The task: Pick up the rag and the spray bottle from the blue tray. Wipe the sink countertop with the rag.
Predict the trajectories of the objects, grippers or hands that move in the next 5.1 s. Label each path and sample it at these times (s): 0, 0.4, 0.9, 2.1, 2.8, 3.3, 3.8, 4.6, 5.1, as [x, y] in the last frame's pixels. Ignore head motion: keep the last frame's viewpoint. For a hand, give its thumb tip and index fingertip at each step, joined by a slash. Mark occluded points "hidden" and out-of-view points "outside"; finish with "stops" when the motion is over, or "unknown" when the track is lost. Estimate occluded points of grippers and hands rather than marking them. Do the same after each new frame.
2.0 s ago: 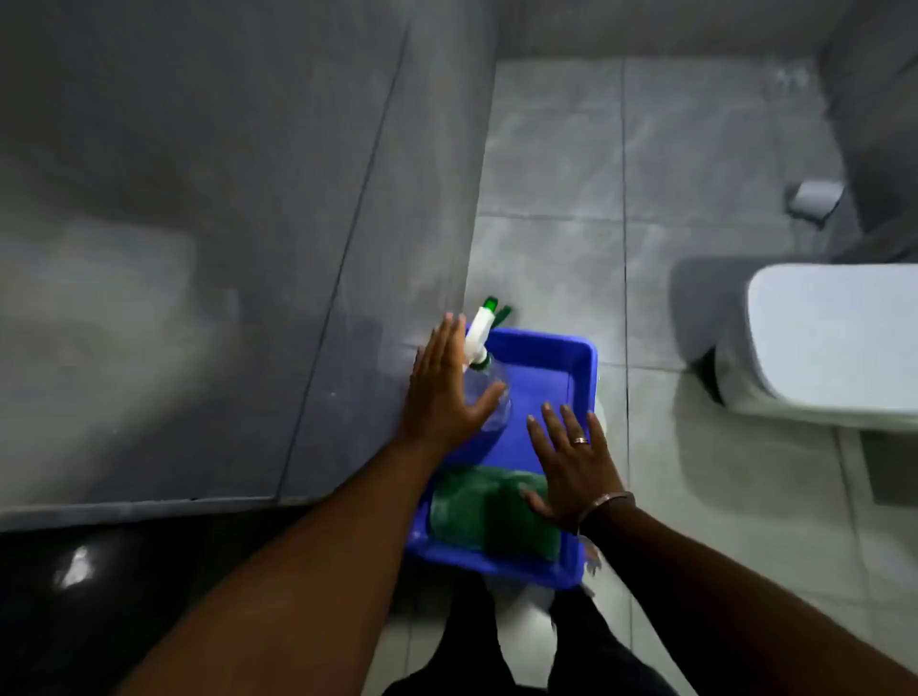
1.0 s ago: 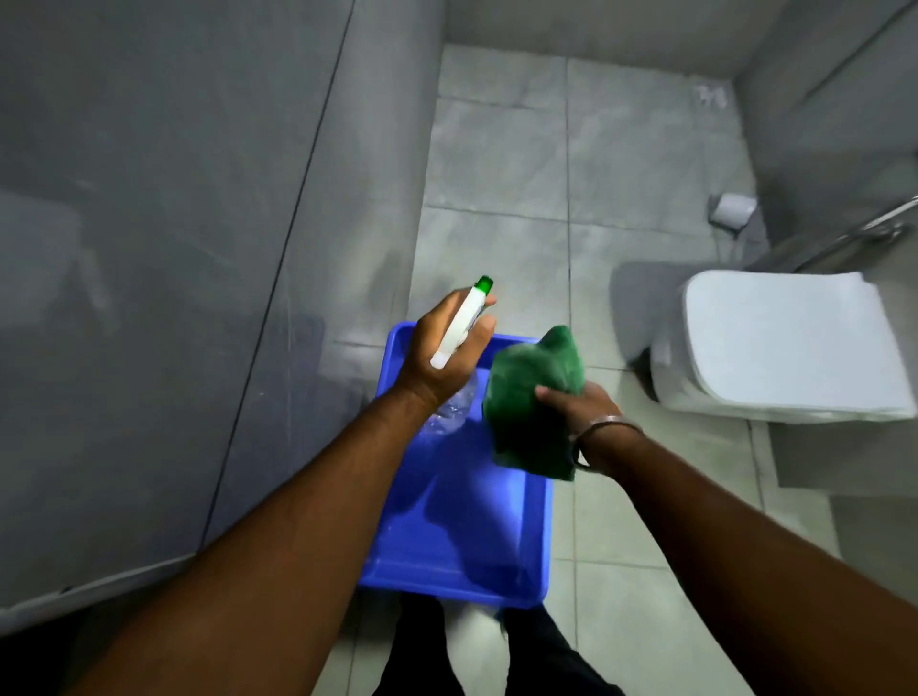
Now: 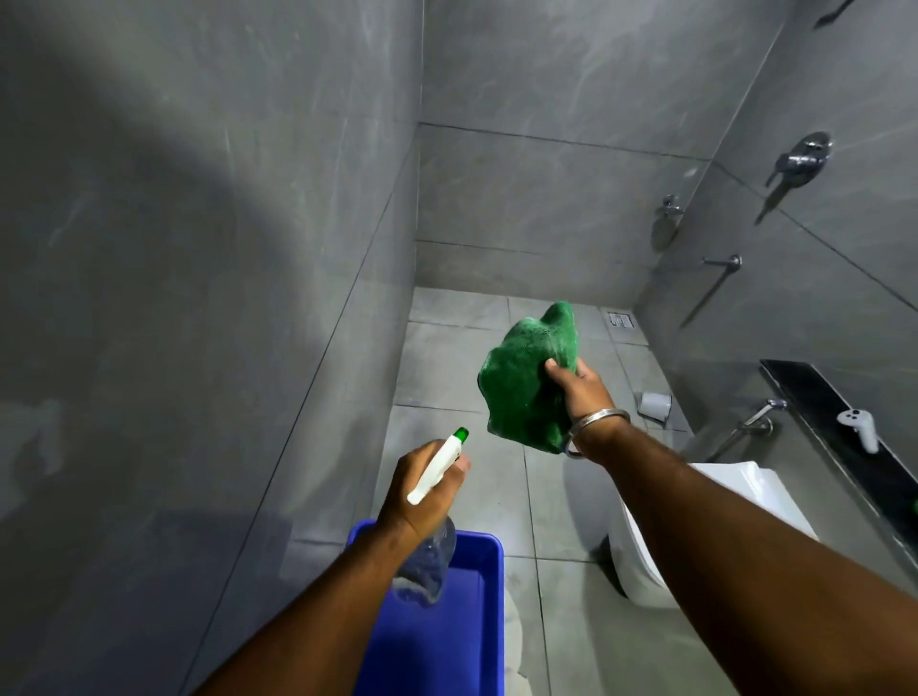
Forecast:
green rag: [528, 379] [505, 473] [488, 586] outside outside outside outside outside outside
clear spray bottle with white and green nozzle: [430, 528] [415, 577] [416, 590] stops
left hand: [461, 459]/[464, 460] [432, 521]/[424, 508] [408, 600]/[343, 571] outside outside outside outside outside outside
right hand: [547, 362]/[539, 356] [524, 457]/[516, 451] [493, 585]/[488, 553] outside outside outside outside outside outside

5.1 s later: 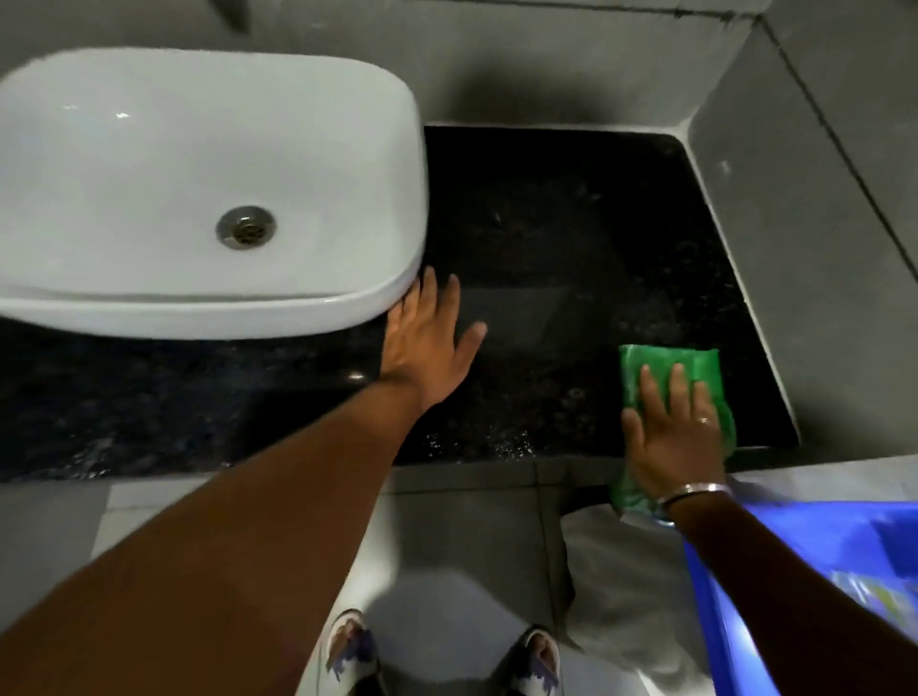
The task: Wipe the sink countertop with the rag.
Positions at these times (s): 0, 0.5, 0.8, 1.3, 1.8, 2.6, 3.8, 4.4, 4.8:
green rag: [674, 419] [384, 412] [491, 414] [259, 428] [364, 421] [40, 442] outside outside outside
left hand: [476, 320]/[446, 277] [96, 336]/[35, 310] [89, 333]/[35, 307] [96, 329]/[42, 302] [100, 334]/[46, 308] outside outside outside outside
right hand: [629, 414]/[648, 384] [312, 429]/[338, 375] [436, 414]/[464, 385] [175, 466]/[204, 410] [281, 418]/[330, 378] outside outside outside outside

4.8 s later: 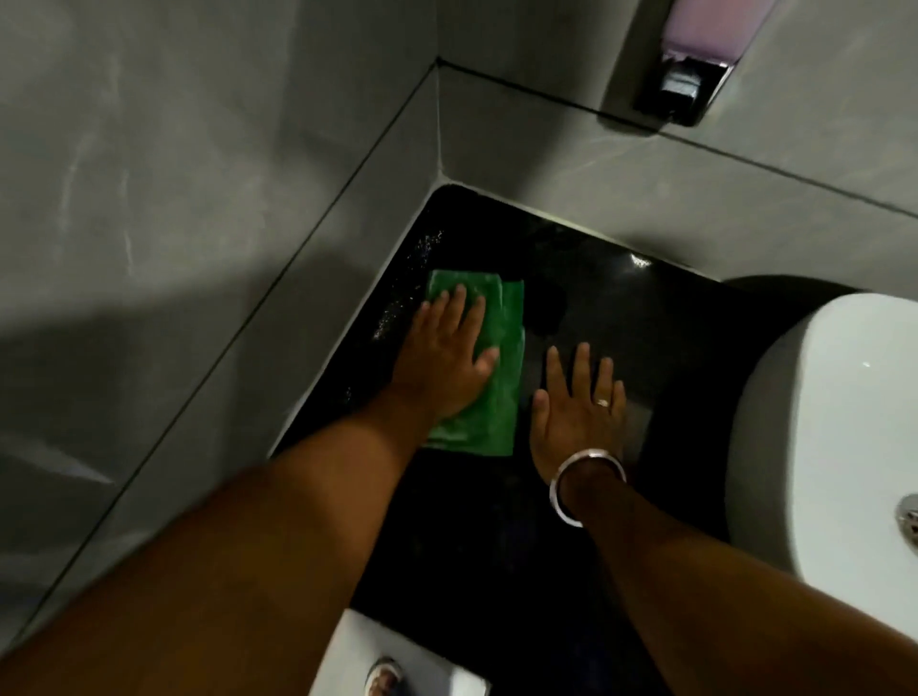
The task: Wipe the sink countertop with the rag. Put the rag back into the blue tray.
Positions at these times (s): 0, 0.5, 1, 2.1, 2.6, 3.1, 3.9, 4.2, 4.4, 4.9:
green rag: [473, 363] [411, 369] [462, 252] [358, 509] [356, 512] [486, 616] outside outside outside outside
left hand: [490, 359]/[473, 308] [429, 360]/[411, 309] [490, 245]/[467, 198] [386, 534]/[355, 464] [374, 561]/[363, 480] [436, 622]/[414, 551] outside outside outside outside
right hand: [542, 396]/[557, 355] [541, 392]/[558, 353] [540, 395]/[558, 356] [532, 396]/[558, 355] [532, 393]/[557, 355] [502, 612]/[482, 508] outside outside outside outside

